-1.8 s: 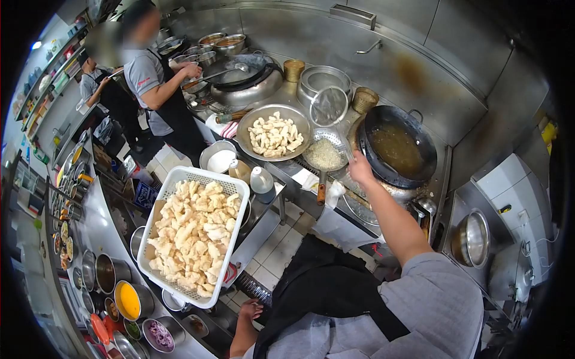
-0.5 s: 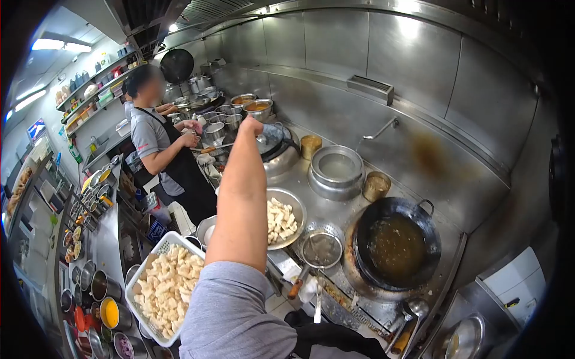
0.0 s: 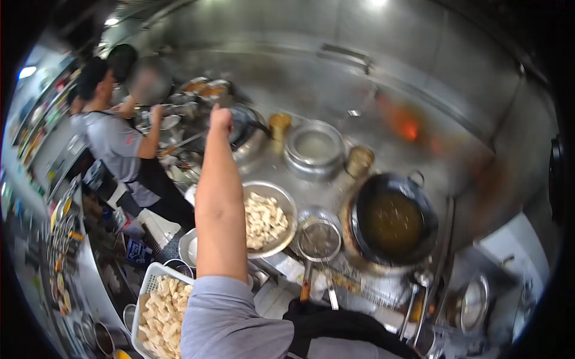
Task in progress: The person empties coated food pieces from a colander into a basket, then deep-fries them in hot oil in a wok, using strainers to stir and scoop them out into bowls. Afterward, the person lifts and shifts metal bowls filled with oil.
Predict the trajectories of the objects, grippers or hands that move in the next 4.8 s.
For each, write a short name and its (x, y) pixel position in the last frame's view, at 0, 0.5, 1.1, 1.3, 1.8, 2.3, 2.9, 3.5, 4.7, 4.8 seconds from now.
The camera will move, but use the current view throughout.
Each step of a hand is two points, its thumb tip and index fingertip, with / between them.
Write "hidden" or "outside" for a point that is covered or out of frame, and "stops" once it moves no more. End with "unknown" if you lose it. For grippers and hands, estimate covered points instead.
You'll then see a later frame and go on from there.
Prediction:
large metal colander: (263, 219) (263, 219) (263, 219) (258, 220) (257, 216) (280, 173) (296, 244) (157, 292) (114, 317) (115, 319)
left hand: (228, 116)/(218, 105) (335, 211)/(333, 200) (295, 265)/(287, 261) (277, 260)/(268, 258) (246, 241)/(242, 245) (238, 231)/(235, 225) (257, 309)/(255, 303) (103, 328)/(95, 320) outside/(85, 358) outside
right hand: (403, 331)/(400, 333) (429, 354)/(424, 356) (448, 342)/(445, 342) (435, 342)/(431, 342) (381, 319)/(379, 318) (356, 184)/(353, 177) (415, 287)/(412, 285) outside outside outside

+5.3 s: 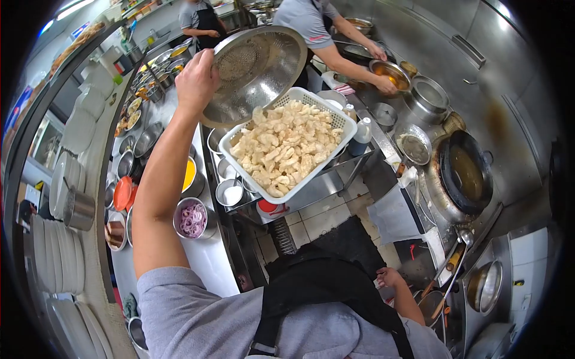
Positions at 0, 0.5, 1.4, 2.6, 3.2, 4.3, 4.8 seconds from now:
large metal colander: (252, 75) (213, 91) (180, 226) (162, 285) (151, 278) (142, 278) (142, 278)
left hand: (213, 65)/(213, 55) (171, 94)/(159, 94) (176, 276)/(175, 278) (106, 296)/(102, 295) (115, 280)/(108, 279) (196, 207)/(198, 197) (300, 228)/(307, 214)
right hand: (379, 276)/(377, 273) (392, 261)/(389, 262) (358, 238)/(352, 236) (339, 223)/(336, 223) (341, 224)/(340, 224) (351, 228)/(351, 233) (390, 260)/(387, 267)

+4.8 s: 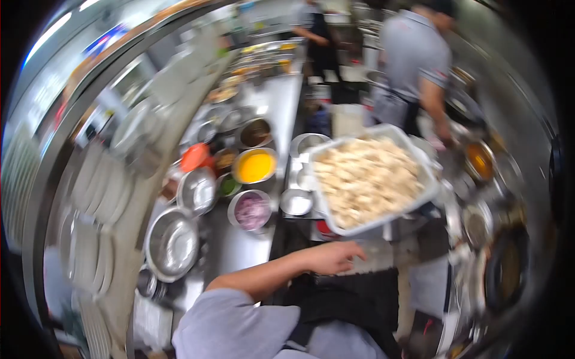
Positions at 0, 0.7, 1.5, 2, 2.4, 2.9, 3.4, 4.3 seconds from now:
wire mesh skimmer: (475, 225) (475, 225) (475, 225) (475, 226) (470, 221) (471, 220) (468, 219) (521, 206)
left hand: (350, 268)/(363, 259) (416, 286)/(420, 281) (451, 278)/(450, 277) (473, 253)/(470, 253) (460, 240)/(458, 240) (460, 255)/(469, 247) (459, 240)/(462, 238) (509, 231)/(509, 231)
right hand: (405, 326)/(398, 331) (431, 300)/(428, 299) (425, 346)/(431, 336) outside/(427, 356) outside unknown

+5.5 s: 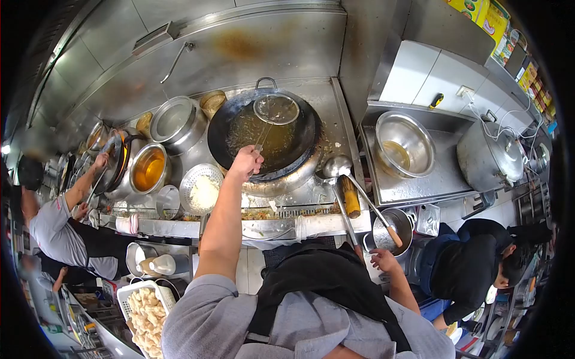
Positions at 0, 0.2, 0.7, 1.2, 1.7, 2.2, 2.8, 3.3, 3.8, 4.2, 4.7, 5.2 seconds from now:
wire mesh skimmer: (276, 109) (277, 101) (176, 131) (199, 189) (208, 131) (263, 138) (260, 104) (185, 121) (171, 158) (205, 124) (261, 120) (272, 117)
left hand: (259, 151)/(260, 152) (263, 148)/(264, 149) (193, 203)/(189, 193) (198, 236)/(189, 230) (198, 182)/(197, 174) (238, 179)/(241, 178) (253, 150)/(255, 150) (197, 200)/(195, 190) (194, 229)/(185, 219) (201, 178)/(199, 169) (236, 164)/(240, 156) (252, 161)/(255, 154)
right hand: (373, 258)/(370, 254) (371, 261)/(368, 257) (370, 264)/(368, 261) (365, 264)/(363, 260) (368, 272)/(365, 268) (373, 279)/(370, 276) (372, 266)/(369, 264) (369, 257)/(366, 255) (366, 251)/(363, 250) (369, 252)/(367, 251) (383, 268)/(380, 267) (373, 260)/(370, 259)

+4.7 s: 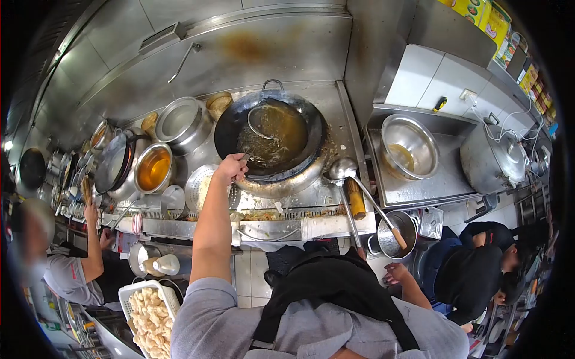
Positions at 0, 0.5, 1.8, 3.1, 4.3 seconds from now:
wire mesh skimmer: (269, 121) (282, 118) (162, 167) (255, 139) (265, 135)
perforated strainer with wooden handle: (205, 188) (205, 188) (205, 188) (201, 195) (184, 203)
left hand: (244, 164)/(248, 157) (261, 161)/(264, 155) (187, 238)/(179, 231) (213, 229)/(214, 235) (200, 239)/(199, 242)
right hand: (388, 270)/(385, 269) (378, 262)/(375, 260) (370, 250)/(369, 254) (280, 215)/(274, 215) (293, 209)/(287, 208)

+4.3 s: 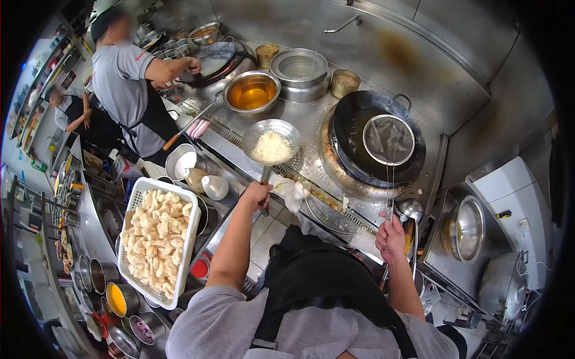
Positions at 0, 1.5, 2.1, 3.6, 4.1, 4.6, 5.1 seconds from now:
wire mesh skimmer: (388, 140) (307, 153) stops
perforated strainer with wooden handle: (271, 143) (305, 150) (314, 148) stops
steel bowl with a little oil: (464, 230) (464, 230) (464, 230) (272, 137) (251, 134) (261, 130) (263, 129)
left hand: (272, 186)/(269, 188) (289, 184)/(289, 173) (458, 221)/(455, 218) (223, 131)/(226, 131) (213, 145)/(214, 142) (221, 128)/(225, 126) (230, 107)/(235, 103)
right hand: (388, 219)/(383, 215) (374, 251)/(374, 240) (479, 268)/(478, 267) (308, 160)/(312, 160) (266, 147)/(268, 145) (268, 149)/(272, 148) (256, 154)/(253, 161)

